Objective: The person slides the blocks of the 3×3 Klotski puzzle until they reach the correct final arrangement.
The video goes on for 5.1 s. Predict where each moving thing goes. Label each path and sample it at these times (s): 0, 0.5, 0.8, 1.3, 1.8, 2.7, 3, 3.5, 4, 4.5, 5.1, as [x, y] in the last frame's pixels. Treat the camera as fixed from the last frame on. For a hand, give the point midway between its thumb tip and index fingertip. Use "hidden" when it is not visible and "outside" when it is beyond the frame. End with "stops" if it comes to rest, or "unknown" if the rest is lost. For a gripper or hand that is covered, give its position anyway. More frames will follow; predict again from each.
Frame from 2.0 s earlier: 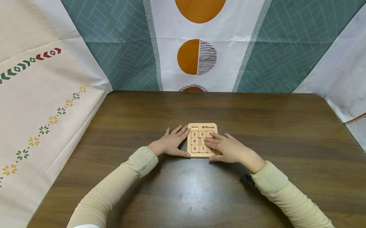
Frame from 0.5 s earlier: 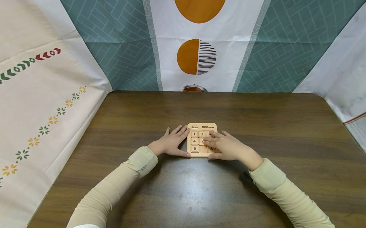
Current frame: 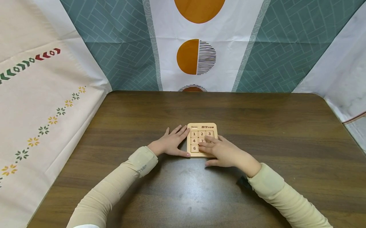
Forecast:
wooden number 4 tile: [194, 141] [194, 141] [194, 141] [194, 141] [194, 147] stops
wooden number 5 tile: hidden hidden hidden hidden hidden hidden hidden [210, 141] [203, 141] stops
wooden number 6 tile: [194, 148] [196, 149] [202, 148] stops
wooden number 7 tile: [202, 141] [202, 141] [202, 141] hidden hidden hidden [194, 141] stops

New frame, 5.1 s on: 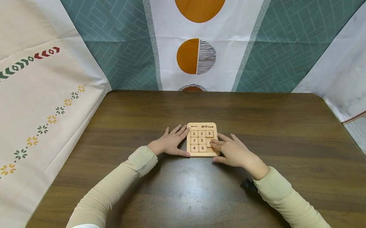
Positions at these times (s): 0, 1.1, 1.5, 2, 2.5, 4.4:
wooden number 4 tile: [194, 148] [194, 148] [194, 148] [194, 148] [194, 148] [194, 141]
wooden number 5 tile: [202, 141] [202, 141] [202, 140] [203, 146] [196, 148] [196, 148]
wooden number 6 tile: [202, 148] [211, 148] stops
right hand: [210, 153] [212, 158] [204, 151] [203, 157] [200, 153] [195, 152]

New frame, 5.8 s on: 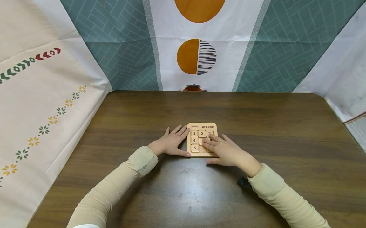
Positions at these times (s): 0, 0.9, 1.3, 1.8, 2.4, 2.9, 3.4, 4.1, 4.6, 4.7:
wooden number 6 tile: hidden [211, 148] [211, 148] [211, 147] [211, 140] stops
wooden number 7 tile: [202, 142] [203, 148] [203, 148] [203, 148] [203, 148] [204, 148] [211, 148] hidden hidden hidden
wooden number 8 tile: hidden [210, 140] [203, 141] [202, 141] [202, 141] [202, 141] [202, 141] [202, 141] [203, 142] [203, 145]
right hand: [202, 154] [209, 151] [203, 152] [209, 157] [209, 150] [204, 159] [210, 156] [203, 156] stops

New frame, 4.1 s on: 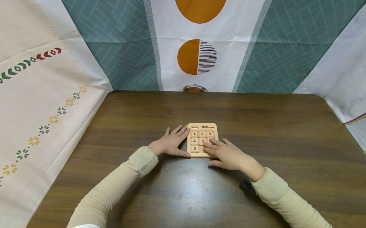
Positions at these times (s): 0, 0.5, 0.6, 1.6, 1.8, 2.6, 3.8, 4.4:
wooden number 4 tile: [194, 141] [194, 141] [194, 141] [196, 141] [202, 141] hidden [203, 141] [203, 145]
wooden number 5 tile: [195, 149] [195, 149] [195, 149] [195, 149] [195, 149] hidden [195, 141] [195, 141]
wooden number 8 tile: [202, 141] [203, 142] [203, 145] [203, 149] [203, 149] hidden [195, 149] [195, 149]

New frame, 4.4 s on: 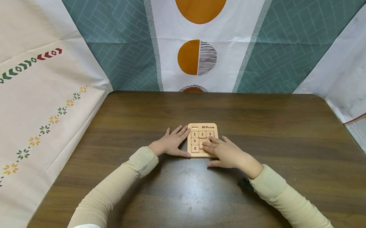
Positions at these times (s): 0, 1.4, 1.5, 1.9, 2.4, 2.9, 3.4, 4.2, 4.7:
wooden number 4 tile: [203, 145] [203, 149] [203, 149] [203, 149] [203, 149] [209, 149] [211, 149] hidden hidden
wooden number 6 tile: [204, 141] [204, 141] [204, 141] [204, 141] [204, 141] [204, 141] [204, 141] [203, 149] hidden
wooden number 7 tile: hidden hidden [211, 149] [211, 144] [211, 141] stops
right hand: [202, 156] [204, 154] [208, 156] [210, 154] [205, 156] [207, 161] [212, 155] [203, 162] [197, 152]

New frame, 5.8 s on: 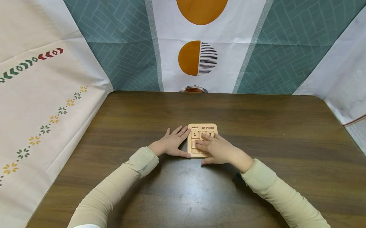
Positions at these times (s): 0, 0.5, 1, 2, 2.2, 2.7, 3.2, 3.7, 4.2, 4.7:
wooden number 5 tile: [203, 141] [203, 141] [203, 141] [203, 141] [203, 141] [203, 141] [203, 141] [211, 142] [211, 142] hidden
wooden number 6 tile: hidden [203, 149] [197, 149] stops
wooden number 7 tile: [211, 142] [211, 142] [211, 142] [211, 142] [211, 142] [211, 149] [212, 149] [212, 149] hidden hidden
right hand: [196, 154] [200, 154] [198, 160] [204, 161] [206, 157] [211, 159] [204, 153] [211, 153] [205, 157] unknown

